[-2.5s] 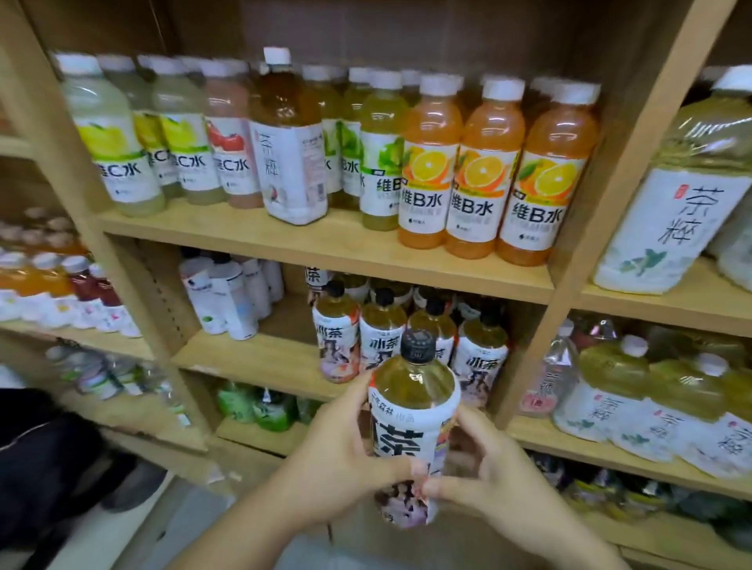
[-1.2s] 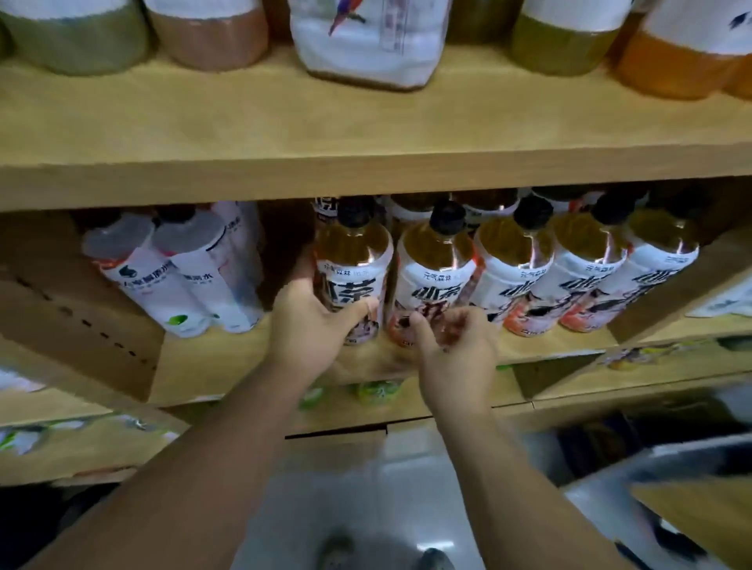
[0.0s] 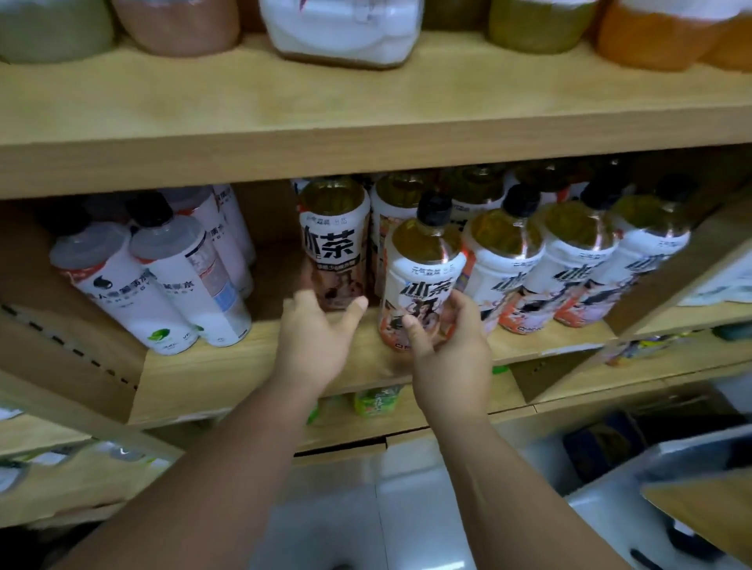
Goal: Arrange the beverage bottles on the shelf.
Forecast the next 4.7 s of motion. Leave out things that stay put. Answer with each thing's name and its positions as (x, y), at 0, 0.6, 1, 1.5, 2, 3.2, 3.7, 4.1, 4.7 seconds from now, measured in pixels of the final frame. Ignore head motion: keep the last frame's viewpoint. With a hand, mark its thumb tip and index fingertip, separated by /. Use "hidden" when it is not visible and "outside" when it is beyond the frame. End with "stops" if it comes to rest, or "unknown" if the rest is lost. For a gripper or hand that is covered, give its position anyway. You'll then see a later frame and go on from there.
black-capped iced tea bottle: (335, 244) (485, 248) hidden hidden hidden hidden hidden hidden hidden
left hand: (364, 297)/(323, 264) outside outside unknown
right hand: (407, 314)/(438, 289) outside outside unknown

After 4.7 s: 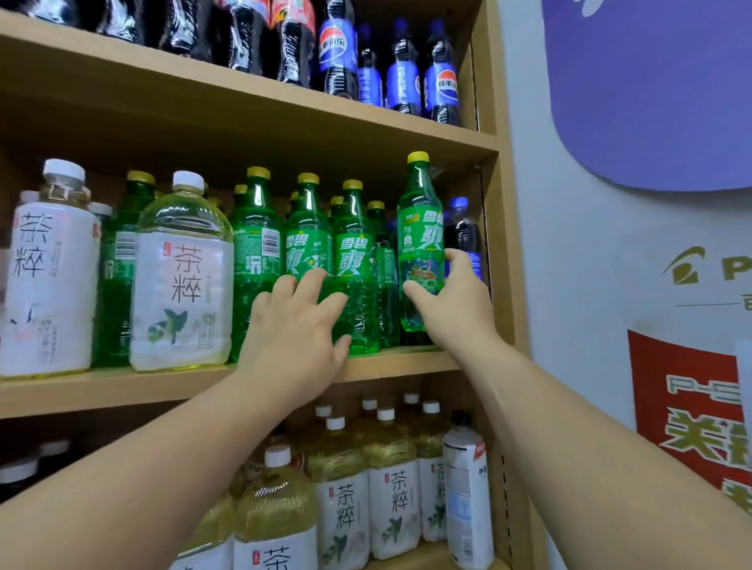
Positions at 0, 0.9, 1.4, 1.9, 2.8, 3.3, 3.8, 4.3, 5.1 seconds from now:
green Sprite bottle: (421, 244) (394, 267) (398, 274) stops
large green tea bottle with white label: (182, 276) (182, 276) (182, 276) (184, 271) (257, 252) (384, 532) (370, 538) (361, 534) outside
large green tea bottle with white label: (276, 517) (276, 517) (276, 517) (276, 517) (276, 517) (276, 517) (276, 517) (276, 553) outside
left hand: (350, 336)/(337, 299) (343, 336)/(337, 304) (173, 316)/(152, 275) (183, 313)/(145, 253) (263, 355)/(198, 217) outside/(342, 483) outside/(343, 524) (287, 451)/(264, 460) (213, 500)/(215, 508)
right hand: (410, 278)/(445, 248) (384, 301)/(421, 277) (253, 295)/(278, 269) (215, 306)/(232, 264) (303, 330)/(344, 236) outside/(403, 501) outside/(401, 501) outside/(407, 490) (307, 483)/(306, 455)

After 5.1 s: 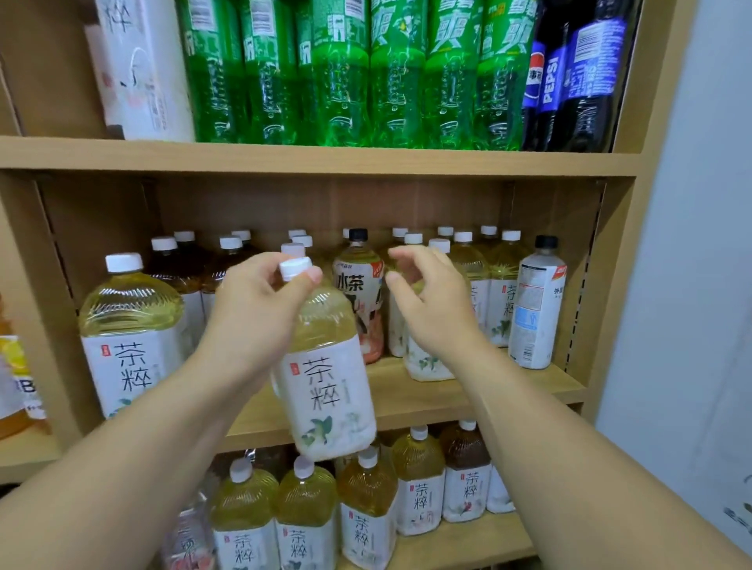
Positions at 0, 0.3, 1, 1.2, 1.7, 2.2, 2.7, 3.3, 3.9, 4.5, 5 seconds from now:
large green tea bottle with white label: (320, 358) (265, 362) (261, 359) (293, 353) (373, 323) (366, 324) (366, 324) (358, 311) (359, 299) (408, 266) (408, 266)
large green tea bottle with white label: (293, 253) (293, 253) (293, 253) (293, 253) (293, 253) (293, 253) (293, 253) (293, 253) (293, 253) (289, 320) (340, 332)
black-capped peach iced tea bottle: (360, 296) (360, 296) (355, 308) (382, 316) (474, 357) (441, 354) (300, 367) (225, 327) (229, 340) stops
left hand: (316, 263)/(318, 271) (264, 266)/(260, 266) (274, 265)/(271, 270) (304, 263)/(302, 262) (392, 246)/(380, 244) (388, 249)/(365, 228) (333, 388)/(298, 340) (259, 333)/(203, 309) (302, 399)/(281, 340) (328, 409)/(307, 353) (356, 378)/(295, 313)
right hand: (392, 272)/(390, 251) (345, 242)/(348, 219) (358, 253)/(358, 240) (395, 238)/(397, 223) (487, 272)/(491, 260) (442, 273)/(447, 258) (328, 260)/(334, 238) (367, 382)/(348, 335) (368, 370)/(351, 332) (271, 302)/(310, 250) (329, 313)/(360, 256)

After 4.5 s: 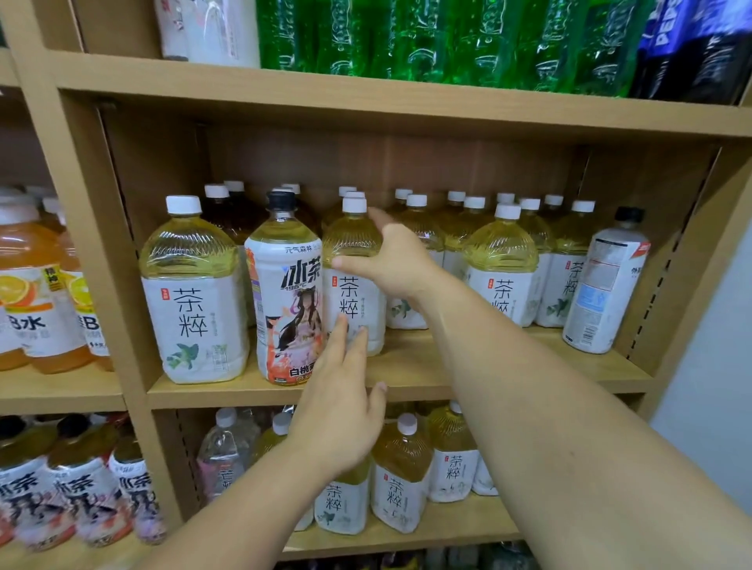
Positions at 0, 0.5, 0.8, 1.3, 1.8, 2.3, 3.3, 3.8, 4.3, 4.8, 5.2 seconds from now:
large green tea bottle with white label: (354, 276) (414, 292) (428, 289) (456, 281) (459, 283) (505, 286) (549, 281) (545, 280) (545, 280) hidden hidden
white electrolyte water bottle: (606, 282) (606, 282) (606, 282) (609, 275) (607, 285) (614, 306) (622, 299) (591, 302) (271, 417) outside outside
left hand: (382, 372)/(362, 313) (414, 344)/(355, 270) (433, 327)/(399, 284) (456, 320)/(418, 280) (456, 332)/(421, 278) (500, 332)/(452, 267) (529, 320)/(507, 278) (538, 299)/(520, 278) (307, 398)/(285, 363) outside outside
right hand: (329, 256)/(369, 206) (391, 272)/(424, 215) (511, 232)/(522, 219) (575, 293)/(617, 287) (579, 291)/(622, 288) (580, 321)/(630, 299) (593, 314)/(623, 293) (560, 326)/(584, 293) (253, 474)/(301, 397) outside outside

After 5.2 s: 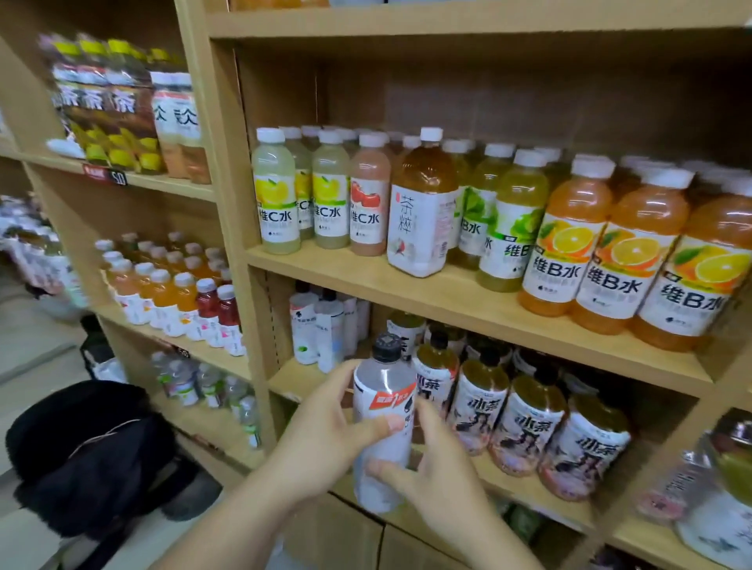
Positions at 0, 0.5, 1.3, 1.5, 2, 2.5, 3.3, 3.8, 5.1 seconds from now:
white electrolyte water bottle: (383, 423) (328, 378) (309, 354) (311, 354) (301, 343) (296, 343) (286, 330) stops
amber tea bottle with parrot label: (422, 206) (422, 206) (422, 206) (422, 206) (422, 206) (422, 206) (417, 210) (419, 215) (704, 415)
left hand: (393, 423)/(390, 377) (339, 375)/(331, 340) (301, 349)/(308, 327) (296, 342)/(299, 326) (278, 358)/(277, 327) (275, 363)/(274, 337) (390, 246)/(386, 216) (382, 240)/(379, 207) outside/(738, 358)
right hand: (366, 463)/(383, 402) (309, 400)/(334, 367) (296, 372)/(318, 353) (295, 379)/(321, 369) (281, 367)/(289, 364) (286, 369)/(295, 363) (407, 244)/(431, 224) (401, 234)/(434, 210) (739, 474)/outside

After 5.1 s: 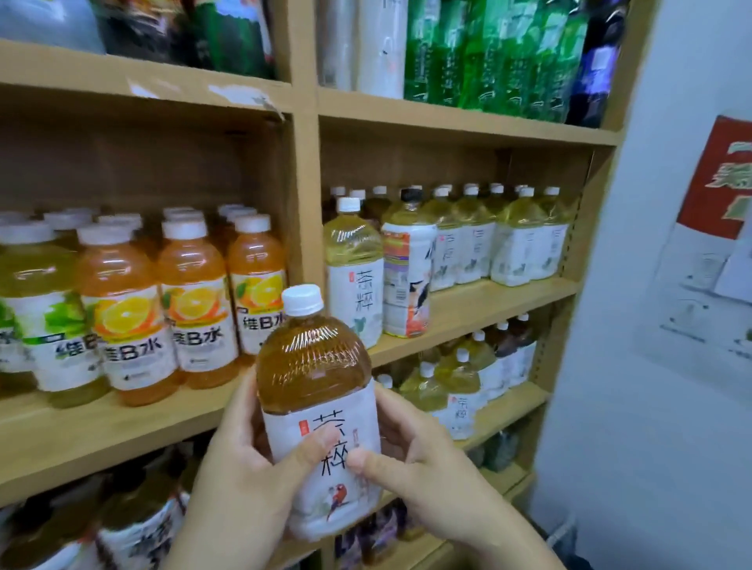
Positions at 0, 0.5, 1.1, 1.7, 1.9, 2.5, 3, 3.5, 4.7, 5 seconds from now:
black-capped peach iced tea bottle: (408, 264) (408, 264) (427, 268) (361, 424) (293, 497) outside outside outside outside outside
amber tea bottle with parrot label: (320, 411) (397, 363) (366, 374) outside outside outside outside outside outside (449, 444)
left hand: (358, 435)/(307, 363) (436, 369)/(390, 321) (388, 383)/(354, 333) outside/(210, 534) outside outside outside outside outside/(207, 530) (503, 480)/(443, 388)
right hand: (348, 448)/(347, 381) (458, 297)/(468, 267) (412, 305)/(432, 273) (358, 499)/(359, 418) outside/(294, 488) outside outside outside outside/(280, 497) (477, 502)/(451, 412)

